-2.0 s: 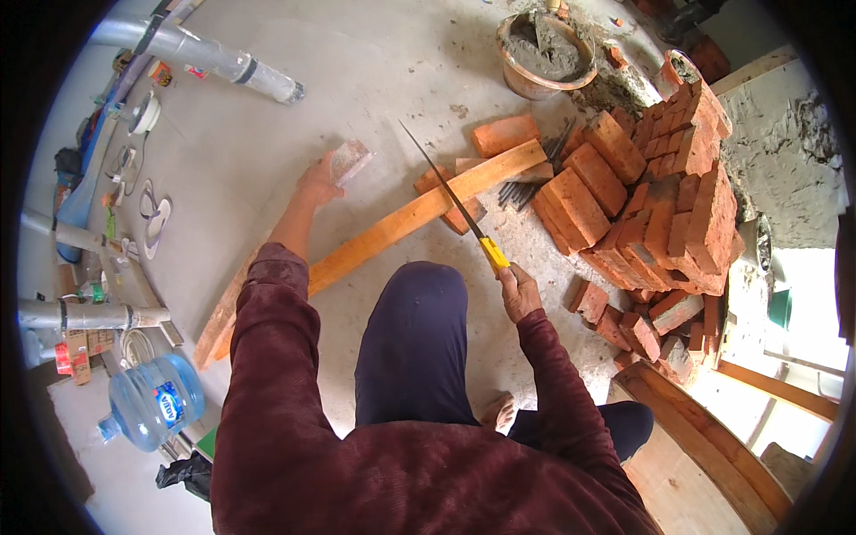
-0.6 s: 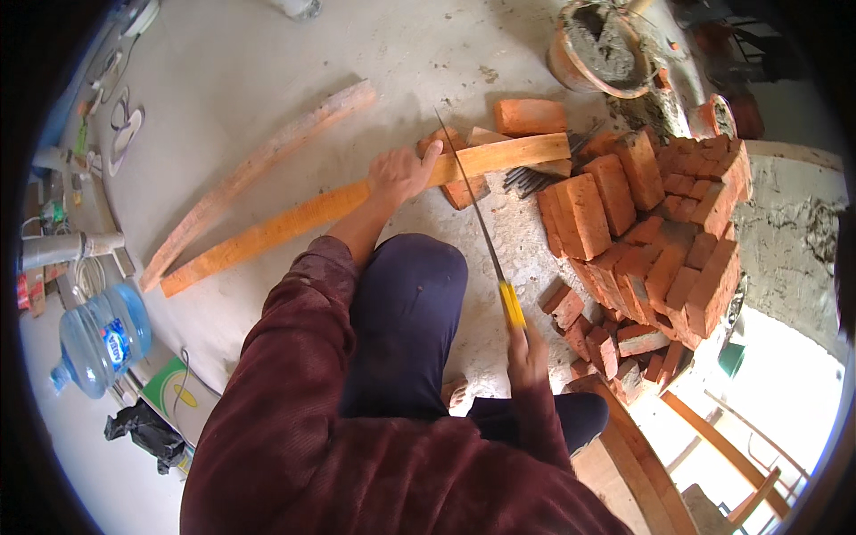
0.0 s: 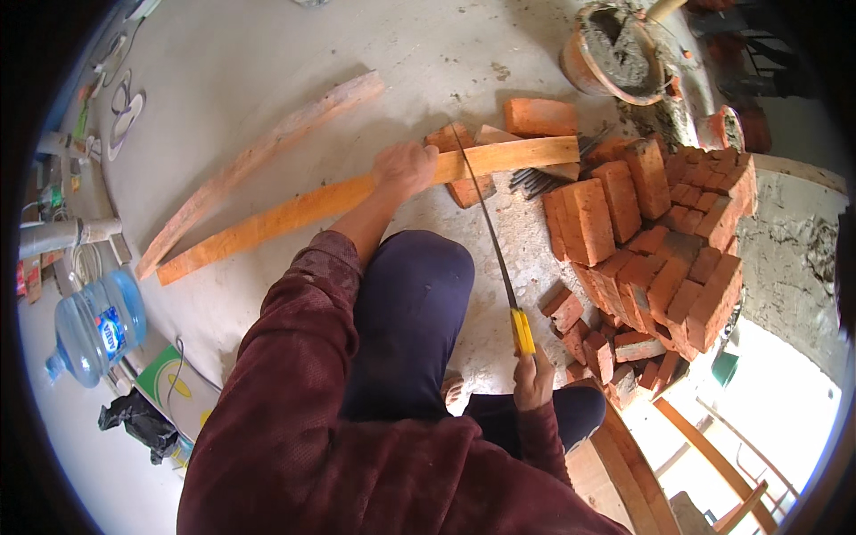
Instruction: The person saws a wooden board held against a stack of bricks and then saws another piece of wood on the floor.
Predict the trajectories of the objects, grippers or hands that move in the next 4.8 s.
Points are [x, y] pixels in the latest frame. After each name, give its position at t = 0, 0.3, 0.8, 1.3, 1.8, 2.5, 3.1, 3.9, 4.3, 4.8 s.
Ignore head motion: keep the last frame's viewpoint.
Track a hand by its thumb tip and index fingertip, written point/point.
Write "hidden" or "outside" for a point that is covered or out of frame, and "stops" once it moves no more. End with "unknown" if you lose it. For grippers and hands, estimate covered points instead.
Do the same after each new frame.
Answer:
hand saw with yellow handle: [506, 278] [484, 171] [486, 171] [484, 177] [487, 230] [502, 281] [498, 244] [484, 209] [495, 207] [522, 173]
long orange wooden board: [348, 195] [356, 189] [358, 186] [358, 187] [351, 185] [359, 187] [368, 182] [345, 185] [357, 176] [373, 155]
left hand: [426, 152]/[415, 162] [438, 147]/[422, 155] [440, 144]/[429, 154] [441, 157]/[434, 155] [416, 182]/[415, 156] [415, 189]/[412, 160] [418, 187]/[414, 160] [419, 184]/[417, 159] [427, 178]/[427, 153] [469, 160]/[464, 120]
right hand: [521, 340]/[514, 341] [504, 244]/[504, 244] [505, 235]/[503, 235] [499, 237]/[496, 241] [507, 302]/[503, 300] [512, 355]/[512, 348] [508, 318]/[508, 306] [504, 294]/[511, 286] [502, 268]/[499, 270] [536, 240]/[528, 246]

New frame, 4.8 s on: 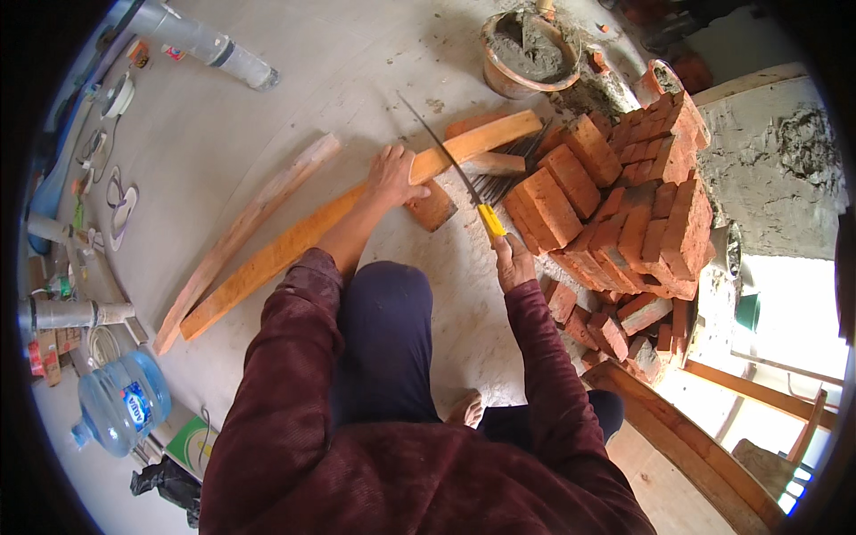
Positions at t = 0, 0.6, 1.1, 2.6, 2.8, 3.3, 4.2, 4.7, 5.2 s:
hand saw with yellow handle: [469, 187] [499, 239] [485, 217] [463, 230] [457, 224] [450, 224] [479, 260] [469, 236] [472, 235]
long orange wooden board: [340, 207] [346, 209] [343, 211] [396, 222] [396, 222] [357, 230] [339, 240] [341, 235] [354, 230]
short pale wood block: [487, 163] [487, 163] [487, 163] [468, 151] [479, 132] [467, 127] stops
left hand: [425, 192]/[411, 159] [421, 197]/[399, 170] [429, 197]/[410, 168] [453, 160]/[460, 151] [460, 134]/[468, 125] [386, 236]/[370, 198] [380, 235]/[373, 211] [384, 231]/[379, 210] [386, 230]/[384, 210]
right hand: [498, 240]/[497, 250] [538, 296]/[534, 290] [531, 281]/[531, 269] [473, 284]/[477, 279] [474, 282]/[478, 280] [468, 283]/[468, 288] [513, 328]/[520, 321] [508, 306]/[513, 293] [500, 299]/[508, 291]

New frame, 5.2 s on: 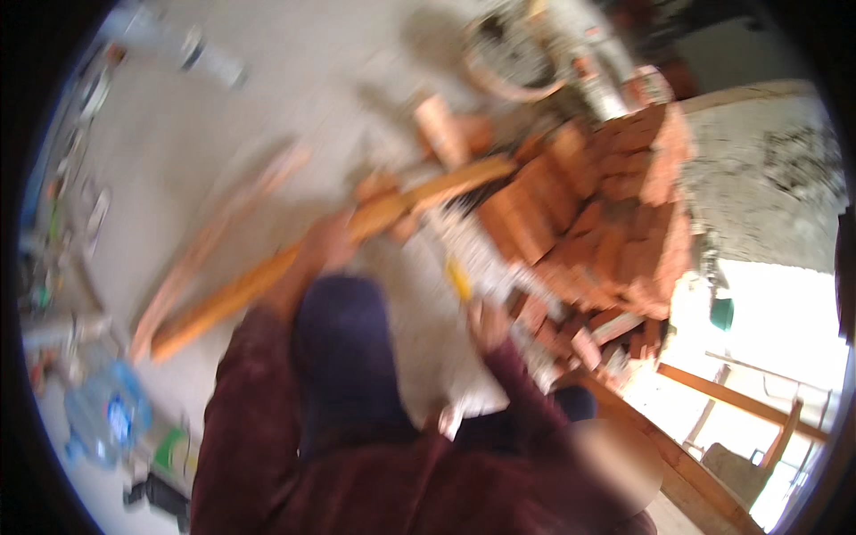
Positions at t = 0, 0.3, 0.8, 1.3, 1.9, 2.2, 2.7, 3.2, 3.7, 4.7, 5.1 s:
hand saw with yellow handle: [443, 247] [449, 251] [443, 272] [469, 296] [423, 220] [422, 231] [428, 227] [414, 206] [466, 297] [462, 290] [442, 265]
long orange wooden board: [321, 243] [337, 242] [309, 253] [310, 254] [323, 243] [323, 243] [323, 243] [311, 239] [312, 250] [308, 247] [302, 243]
short pale wood block: [441, 132] [441, 132] [441, 132] [441, 132] [420, 146] [426, 141] [479, 119] stops
left hand: [354, 241]/[352, 219] [355, 248]/[353, 223] [347, 248]/[343, 225] [351, 251]/[349, 230] [395, 163]/[388, 120] [404, 145]/[416, 118] [403, 198]/[383, 161] [351, 236]/[345, 214] [368, 232]/[353, 217] [365, 232]/[348, 220] [360, 223]/[346, 212]
right hand: [471, 314]/[479, 305] [477, 319]/[480, 310] [486, 336]/[484, 327] [505, 352]/[497, 347] [446, 269]/[446, 268] [444, 280]/[445, 282] [445, 277]/[446, 279] [442, 258]/[442, 263] [500, 360]/[493, 361] [491, 342]/[486, 338] [486, 335]/[482, 321]

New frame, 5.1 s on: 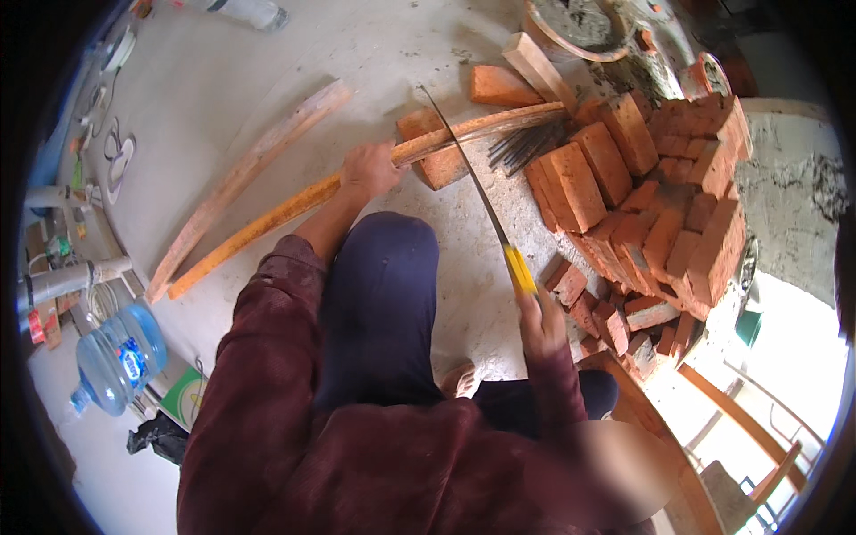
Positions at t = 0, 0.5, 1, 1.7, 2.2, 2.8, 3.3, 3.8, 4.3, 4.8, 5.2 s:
hand saw with yellow handle: [494, 219] [497, 223] [458, 140] [480, 186] [486, 202] [483, 154] [480, 160] [478, 177] [466, 156] [478, 204] [477, 151]
left hand: [410, 164]/[396, 151] [408, 167]/[396, 151] [414, 166]/[395, 148] [417, 175]/[401, 159] [414, 177]/[398, 163] [421, 170]/[406, 155] [416, 169]/[403, 156] [412, 170]/[396, 154] [421, 166]/[391, 154] [412, 136]/[382, 151] [427, 132]/[397, 146]
right hand: [528, 302]/[526, 287] [522, 298]/[522, 285] [483, 196]/[482, 201] [522, 252]/[515, 254] [525, 271]/[520, 268] [511, 233]/[508, 233] [514, 245]/[513, 237] [519, 251]/[513, 251] [491, 211]/[488, 219] [506, 286]/[507, 276] [498, 228]/[498, 223]

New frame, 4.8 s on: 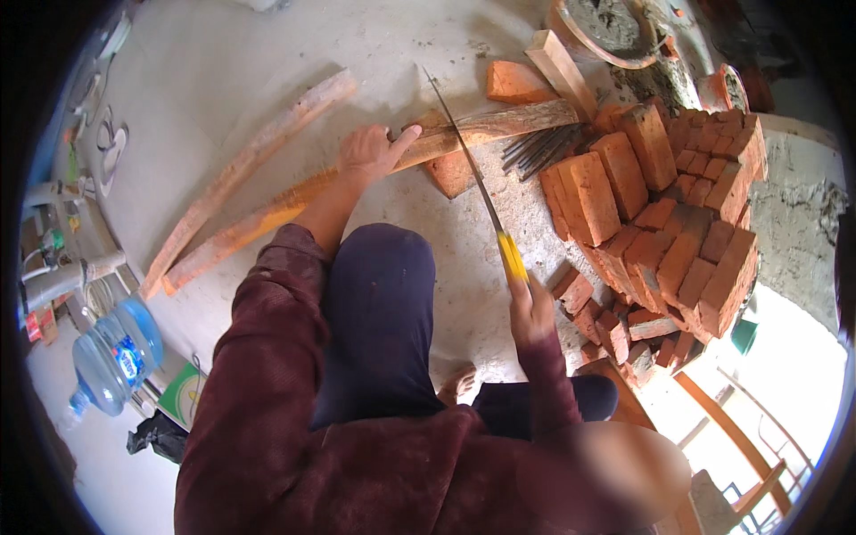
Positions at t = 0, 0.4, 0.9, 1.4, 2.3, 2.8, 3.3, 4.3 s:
hand saw with yellow handle: [491, 210] [492, 150] [490, 155] [491, 133] [513, 239] [480, 175] [499, 242] [519, 279]
long orange wooden board: [345, 177] [362, 164] [358, 166] [346, 162] [344, 175] [358, 181] [351, 189] [353, 186]
left hand: [422, 131]/[388, 144] [438, 127]/[404, 140] [435, 127]/[402, 140] [443, 123]/[418, 141] [420, 132]/[393, 148] [428, 140]/[401, 151] [432, 145]/[402, 168] [427, 146]/[400, 160]
right hand: [516, 298]/[517, 286] [509, 234]/[509, 228] [507, 217]/[501, 222] [515, 208]/[509, 209] [533, 310]/[525, 307] [493, 234]/[486, 239] [530, 308]/[520, 306] [544, 338]/[529, 342]

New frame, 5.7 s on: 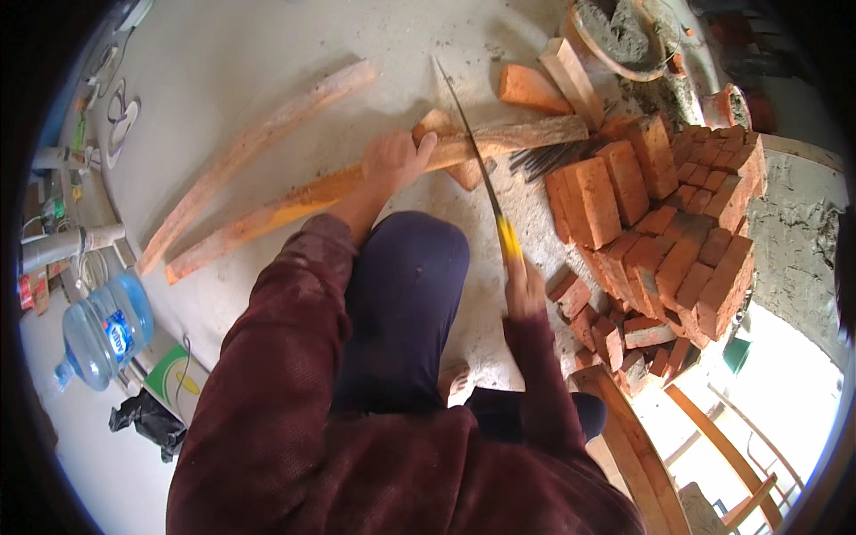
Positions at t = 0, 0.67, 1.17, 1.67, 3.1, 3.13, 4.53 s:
hand saw with yellow handle: [491, 193] [512, 265] [506, 244] [505, 241] [498, 244] [496, 243] [547, 129]
long orange wooden board: [358, 178] [350, 187] [353, 184] [353, 182] [362, 168] [364, 166] [319, 185]
left hand: [433, 139]/[409, 156] [420, 149]/[401, 158] [419, 140]/[404, 154] [420, 140]/[403, 150] [417, 136]/[395, 139] [414, 138]/[393, 141] [368, 183]/[366, 140]
right hand: [514, 273]/[514, 260] [540, 336]/[526, 342] [535, 312]/[523, 303] [536, 308]/[520, 304] [520, 303]/[511, 302] [520, 303]/[511, 303] [580, 222]/[556, 226]

